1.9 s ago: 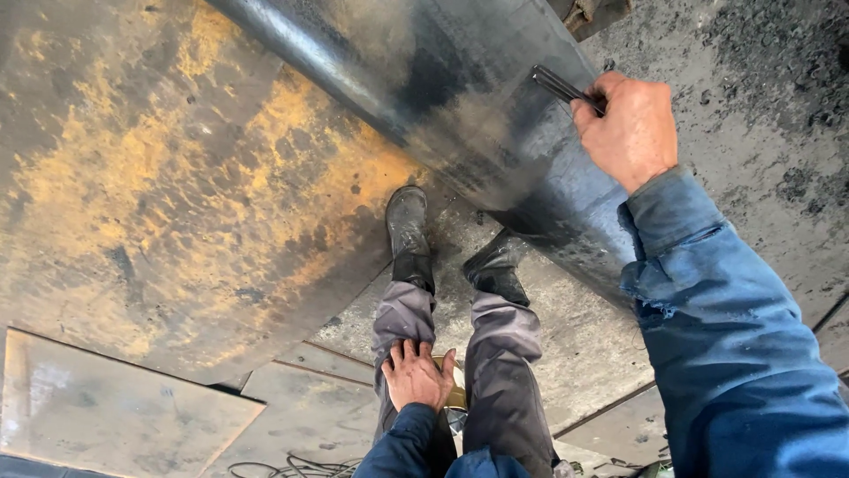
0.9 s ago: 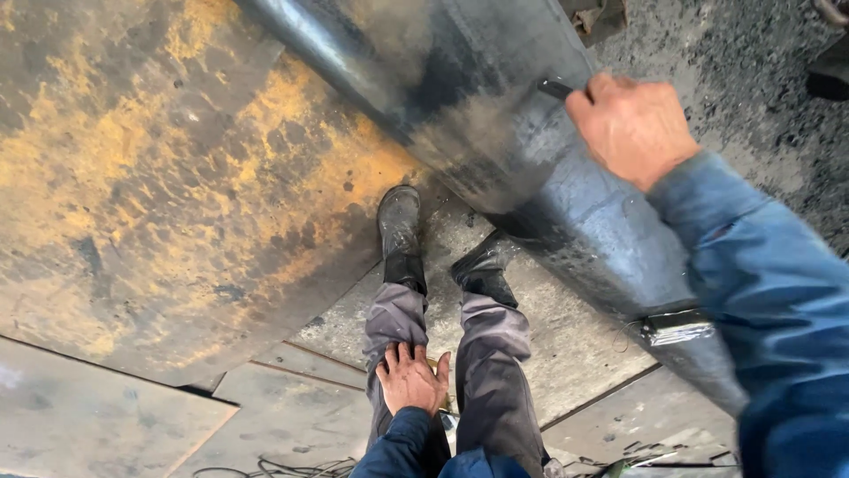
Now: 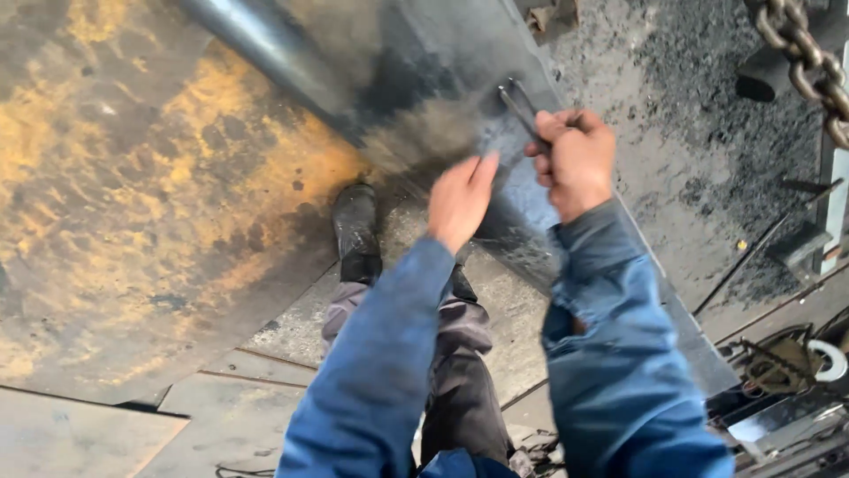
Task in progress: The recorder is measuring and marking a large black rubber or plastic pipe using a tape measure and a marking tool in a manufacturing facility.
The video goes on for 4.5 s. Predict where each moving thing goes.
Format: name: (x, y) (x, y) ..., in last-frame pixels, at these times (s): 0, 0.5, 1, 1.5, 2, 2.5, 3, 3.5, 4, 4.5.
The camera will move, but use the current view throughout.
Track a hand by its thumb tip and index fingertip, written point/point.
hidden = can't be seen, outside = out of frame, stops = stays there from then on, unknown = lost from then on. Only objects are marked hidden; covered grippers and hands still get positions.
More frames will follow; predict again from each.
metal dividers (scribing compass): (527, 117) (506, 141) (554, 205) (587, 250) (592, 240) (593, 237) (594, 238) (632, 231) (624, 221) (599, 235)
left hand: (490, 159)/(483, 176) (514, 116)/(496, 141) (499, 98)/(491, 94) (581, 244)/(581, 243) (584, 221)/(582, 218) (585, 222)/(583, 219) (584, 220)/(584, 218) (575, 224)/(573, 219) (588, 222)/(592, 234) (586, 224)/(577, 241)
right hand: (543, 114)/(552, 121) (529, 158)/(511, 165) (532, 286)/(518, 275) (593, 284)/(581, 281) (602, 265)/(601, 268) (604, 265)/(601, 267) (609, 262)/(606, 264) (639, 248)/(644, 243) (627, 237)/(639, 241) (610, 258)/(632, 243)

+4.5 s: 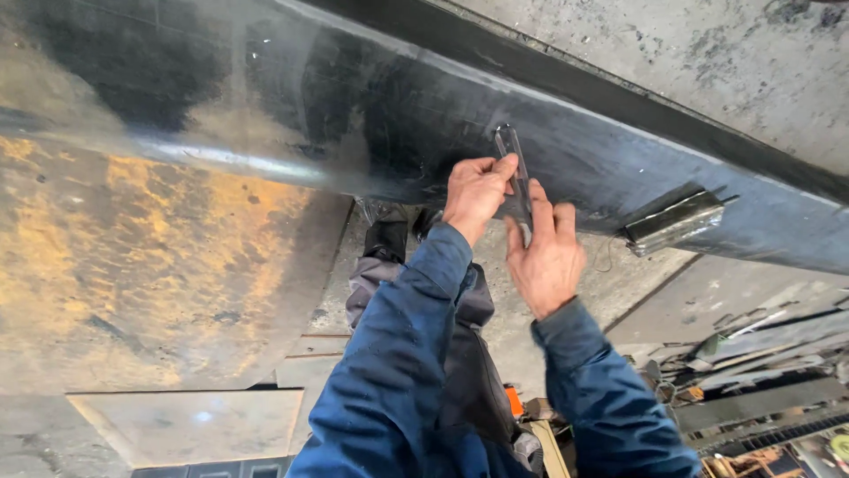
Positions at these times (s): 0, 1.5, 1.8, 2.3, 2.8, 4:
metal dividers (scribing compass): (515, 175) (662, 197) (661, 198) (661, 198) (663, 200) (641, 196)
left hand: (513, 158)/(512, 183) (650, 193)/(641, 187) (648, 188)/(637, 182) (648, 188)/(639, 182) (636, 194)/(637, 187) (632, 190)/(632, 205)
right hand: (509, 214)/(538, 183) (673, 223)/(674, 221) (672, 216)/(671, 216) (672, 216)/(672, 214) (687, 218)/(685, 204) (648, 228)/(658, 207)

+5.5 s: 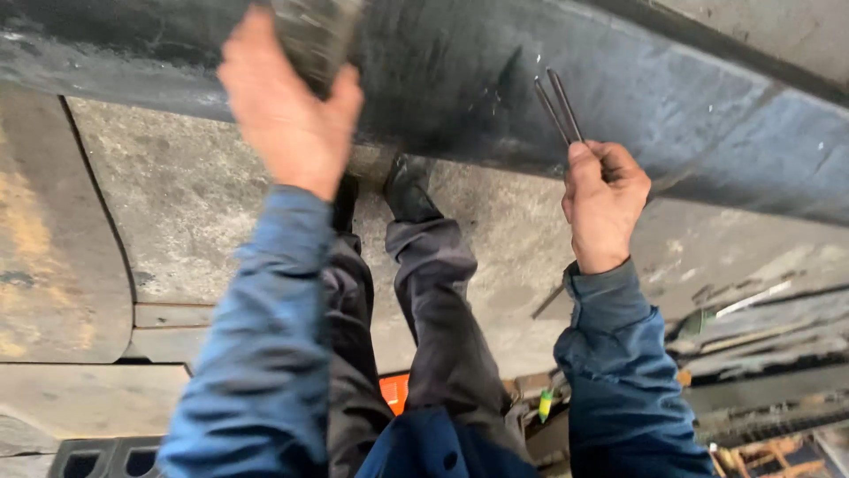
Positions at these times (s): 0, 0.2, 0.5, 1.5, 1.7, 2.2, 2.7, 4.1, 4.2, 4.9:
metal dividers (scribing compass): (562, 114) (561, 95) (563, 88) (563, 91) (561, 89) (561, 89) (558, 79) (541, 91) (533, 91) (559, 100)
shiny plastic tool pouch: (316, 33) (259, 47) stops
left hand: (350, 92)/(266, 26) (394, 102)/(365, 66) (546, 128)/(526, 78) (559, 123)/(532, 72) (559, 124)/(532, 73) (559, 123)/(532, 73) (548, 134)/(534, 96) (535, 75)/(525, 111) (507, 83)/(506, 116) (529, 130)/(531, 146)
right hand: (579, 150)/(573, 157) (578, 129)/(575, 134) (577, 122)/(577, 126) (577, 119)/(577, 125) (577, 118)/(576, 125) (576, 119)/(577, 124) (583, 106)/(585, 92) (535, 132)/(552, 99) (527, 114)/(543, 95) (596, 129)/(583, 129)

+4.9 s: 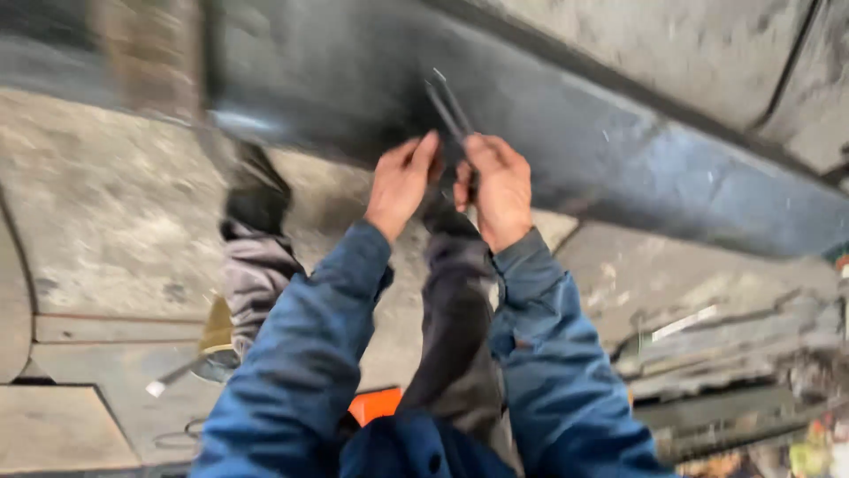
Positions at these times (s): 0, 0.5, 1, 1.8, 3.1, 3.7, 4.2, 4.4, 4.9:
metal dividers (scribing compass): (451, 113) (622, 160) (621, 160) (622, 158) (622, 157) (620, 149) (596, 203) (644, 231) (724, 198)
left hand: (433, 143)/(439, 159) (613, 150)/(605, 153) (611, 148)/(598, 154) (611, 147)/(600, 151) (623, 152)/(611, 177) (512, 175)/(511, 191) (515, 213)/(513, 218) (601, 217)/(599, 217) (709, 194)/(695, 185)
right hand: (486, 142)/(476, 142) (636, 182)/(630, 183) (633, 181)/(628, 181) (637, 177)/(634, 178) (631, 173)/(643, 168) (643, 150)/(629, 156) (602, 214)/(596, 216) (651, 248)/(641, 247) (738, 220)/(731, 217)

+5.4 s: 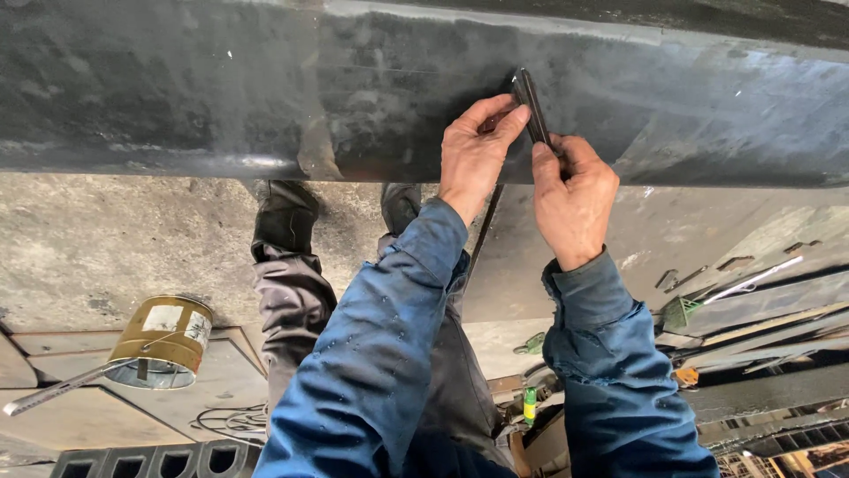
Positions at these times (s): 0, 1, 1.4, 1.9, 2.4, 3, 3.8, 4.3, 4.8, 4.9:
metal dividers (scribing compass): (535, 114) (537, 110) (538, 108) (524, 102) (527, 102) (719, 167) (772, 131) (774, 129) (766, 126) (765, 125)
left hand: (523, 112)/(519, 99) (501, 145)/(508, 150) (529, 101)/(539, 128) (526, 101)/(523, 128) (389, 151)/(401, 161) (690, 144)/(676, 138) (747, 115)/(730, 108) (745, 117)/(734, 109) (702, 169)/(709, 149) (712, 145)/(708, 152)
right hand: (542, 145)/(543, 144) (531, 122)/(521, 96) (563, 114)/(565, 129) (521, 175)/(542, 121) (545, 99)/(537, 112) (740, 187)/(737, 172) (807, 154)/(802, 150) (815, 153)/(821, 139) (787, 128)/(797, 119) (805, 111)/(814, 103)

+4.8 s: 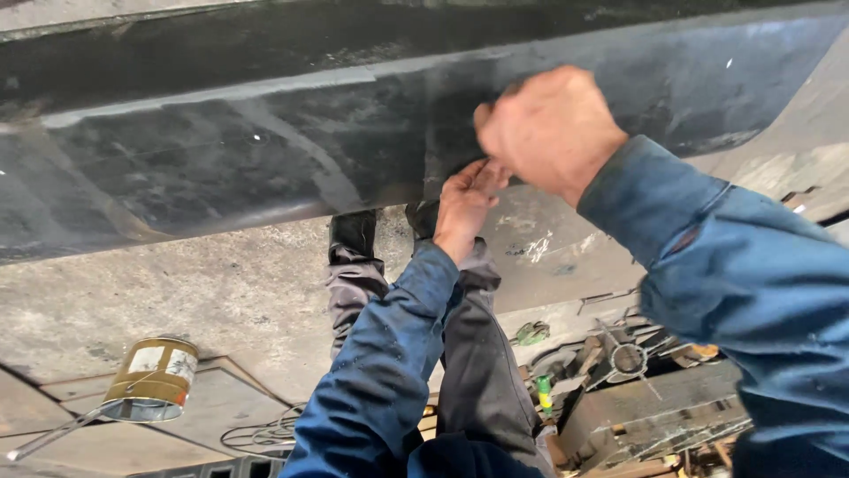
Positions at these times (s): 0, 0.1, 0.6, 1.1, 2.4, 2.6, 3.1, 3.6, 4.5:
metal dividers (scribing compass): (523, 132) (522, 132) (513, 130) (497, 121) (765, 97) (767, 94) (771, 100) (771, 60) (777, 88)
left hand: (496, 179)/(505, 156) (491, 156)/(504, 159) (520, 123)/(516, 150) (450, 124)/(458, 146) (749, 97)/(733, 79) (749, 98)/(733, 80) (746, 98)/(731, 81) (723, 120)/(718, 106) (757, 87)/(747, 117)
right hand: (508, 141)/(517, 131) (515, 123)/(524, 114) (525, 151)/(521, 160) (509, 134)/(510, 144) (787, 123)/(788, 123) (791, 120)/(793, 120) (801, 116)/(814, 109) (808, 90)/(804, 80) (795, 133)/(839, 92)

